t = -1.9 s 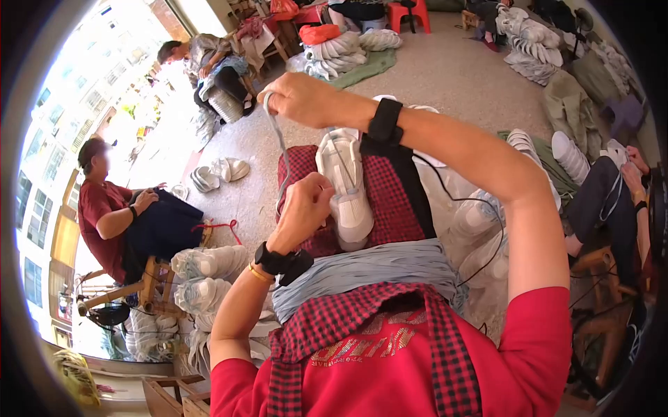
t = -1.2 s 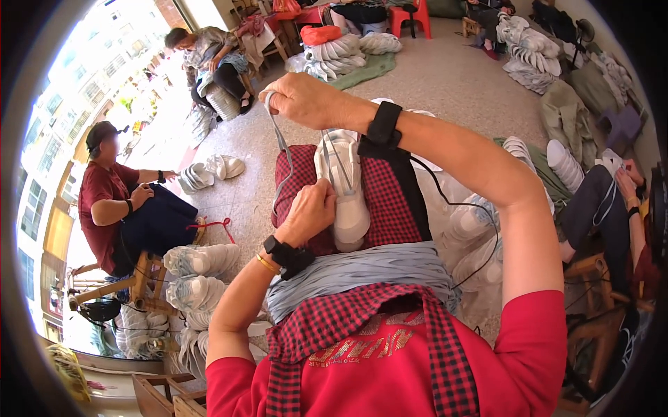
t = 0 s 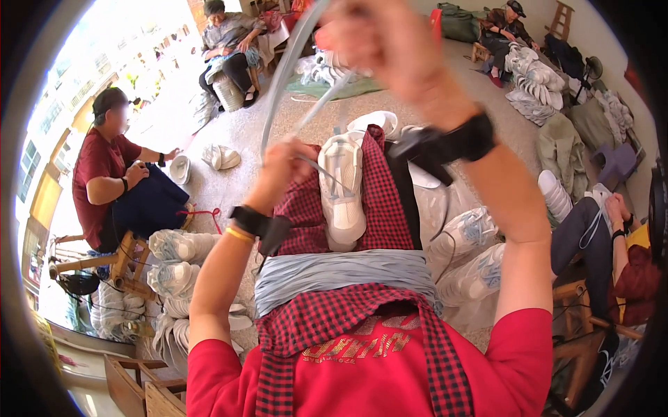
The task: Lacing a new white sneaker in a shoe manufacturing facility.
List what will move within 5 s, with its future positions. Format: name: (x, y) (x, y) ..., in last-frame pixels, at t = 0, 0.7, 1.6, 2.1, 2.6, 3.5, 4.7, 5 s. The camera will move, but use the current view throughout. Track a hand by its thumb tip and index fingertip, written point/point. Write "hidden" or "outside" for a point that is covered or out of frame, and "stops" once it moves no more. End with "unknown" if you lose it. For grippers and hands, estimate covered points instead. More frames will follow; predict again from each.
light blue-grey shoelace: (318, 170) (335, 190) (331, 192) (342, 187) (284, 239) (338, 196) (346, 196) (345, 197)
left hand: (295, 143)/(308, 161) (189, 183)/(192, 186) (163, 193)/(172, 181) unknown
right hand: (336, 1)/(367, 32) (463, 155)/(464, 158) (483, 143)/(480, 138) unknown

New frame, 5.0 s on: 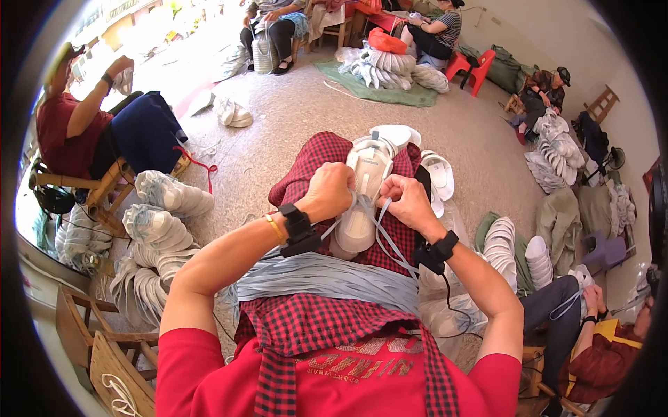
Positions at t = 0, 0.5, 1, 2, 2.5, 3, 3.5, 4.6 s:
light blue-grey shoelace: (363, 203) (356, 204) (355, 207) (379, 204) (359, 201) (356, 195) stops
left hand: (348, 189)/(345, 189) (333, 191)/(343, 191) (342, 191)/(336, 187) (445, 19)/(445, 35) (439, 10)/(443, 30) (185, 62)/(195, 56) (325, 168)/(327, 164) (334, 188)/(341, 178)
right hand: (378, 202)/(384, 195) (382, 198)/(376, 188) (383, 195)/(373, 199) outside (423, 119)/(414, 92) (523, 139)/(518, 142) (440, 173)/(435, 158) (395, 213)/(386, 208)

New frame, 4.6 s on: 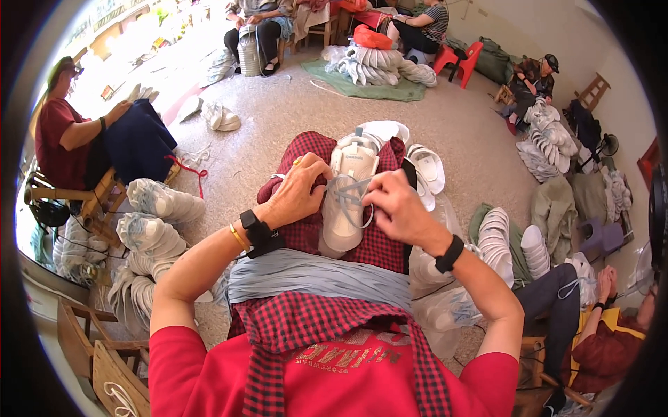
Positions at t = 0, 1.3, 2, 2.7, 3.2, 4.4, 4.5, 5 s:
light blue-grey shoelace: (345, 192) (351, 192) (345, 191) (352, 192) (346, 192) (352, 193) (359, 199) (415, 302)
left hand: (320, 186)/(327, 176) (329, 191)/(325, 187) (245, 167)/(244, 164) (337, 181)/(347, 154) (356, 167)/(339, 148) (137, 128)/(141, 124) (100, 123)/(106, 114) unknown
right hand: (382, 209)/(373, 204) (380, 190)/(383, 201) (381, 193)/(379, 184) (387, 181)/(382, 172) (368, 167)/(374, 160) (547, 179)/(546, 171) (593, 182)/(593, 172) (632, 231)/(639, 225)

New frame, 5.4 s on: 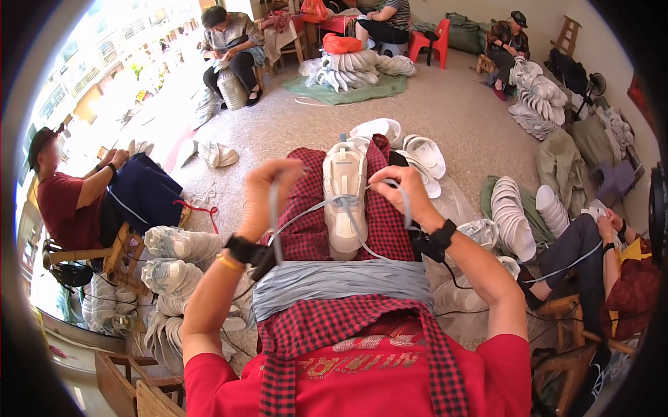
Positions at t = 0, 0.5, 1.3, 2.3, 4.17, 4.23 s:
left hand: (297, 169)/(300, 165) (321, 194)/(322, 191) (324, 195)/(321, 191) (326, 186)/(322, 183) (219, 76)/(227, 76) (240, 92)/(249, 92)
right hand: (375, 187)/(373, 183) (371, 186)/(371, 181) (365, 189)/(369, 182) (362, 188)/(364, 186) (398, 125)/(390, 143) (396, 124)/(389, 142)

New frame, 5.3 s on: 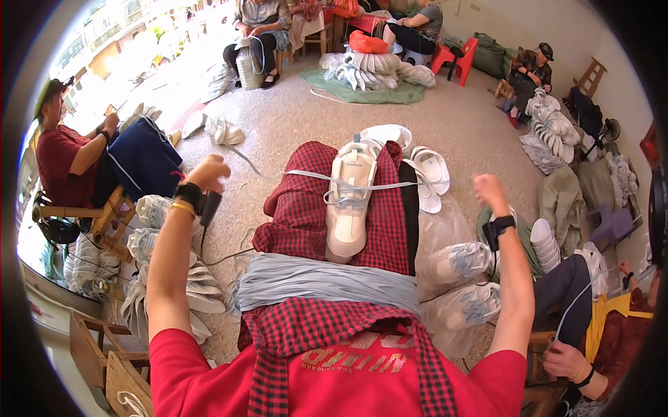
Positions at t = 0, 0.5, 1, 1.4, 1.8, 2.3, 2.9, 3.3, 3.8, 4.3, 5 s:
left hand: (226, 166)/(228, 164) (340, 201)/(335, 196) (340, 196)/(330, 190) (333, 201)/(337, 195) (333, 186)/(325, 187) (324, 185)/(320, 186) (332, 186)/(331, 183) (308, 178)/(308, 172) (330, 185)/(333, 182) (260, 173)/(272, 157) (278, 173)/(294, 166)
right hand: (473, 181)/(475, 187) (371, 191)/(377, 187) (364, 196)/(372, 190) (365, 207)/(373, 196) (370, 189)/(378, 197) (405, 165)/(407, 158) (365, 193)/(371, 188) (377, 186)/(370, 172) (384, 189)/(397, 190) (423, 176)/(416, 167) (411, 195)/(416, 197)

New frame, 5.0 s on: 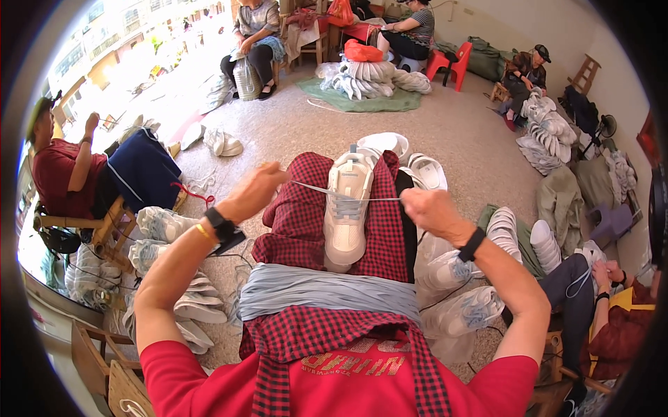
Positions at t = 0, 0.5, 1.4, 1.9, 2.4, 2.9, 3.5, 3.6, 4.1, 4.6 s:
left hand: (274, 185)/(289, 178) (89, 162)/(90, 153) (313, 173)/(316, 170) (321, 198)/(325, 195) (323, 196)/(325, 192) (322, 196)/(326, 192) (327, 192)/(335, 187) (325, 197)/(337, 185) (327, 198)/(331, 191) (333, 196)/(329, 189)
right hand: (407, 203)/(412, 204) (600, 182)/(600, 173) (374, 199)/(378, 196) (374, 193)/(377, 192) (371, 199)/(376, 193) (372, 199)/(376, 195) (375, 202)/(375, 194) (375, 203)/(371, 190) (372, 203)/(368, 193) (365, 201)/(370, 199)

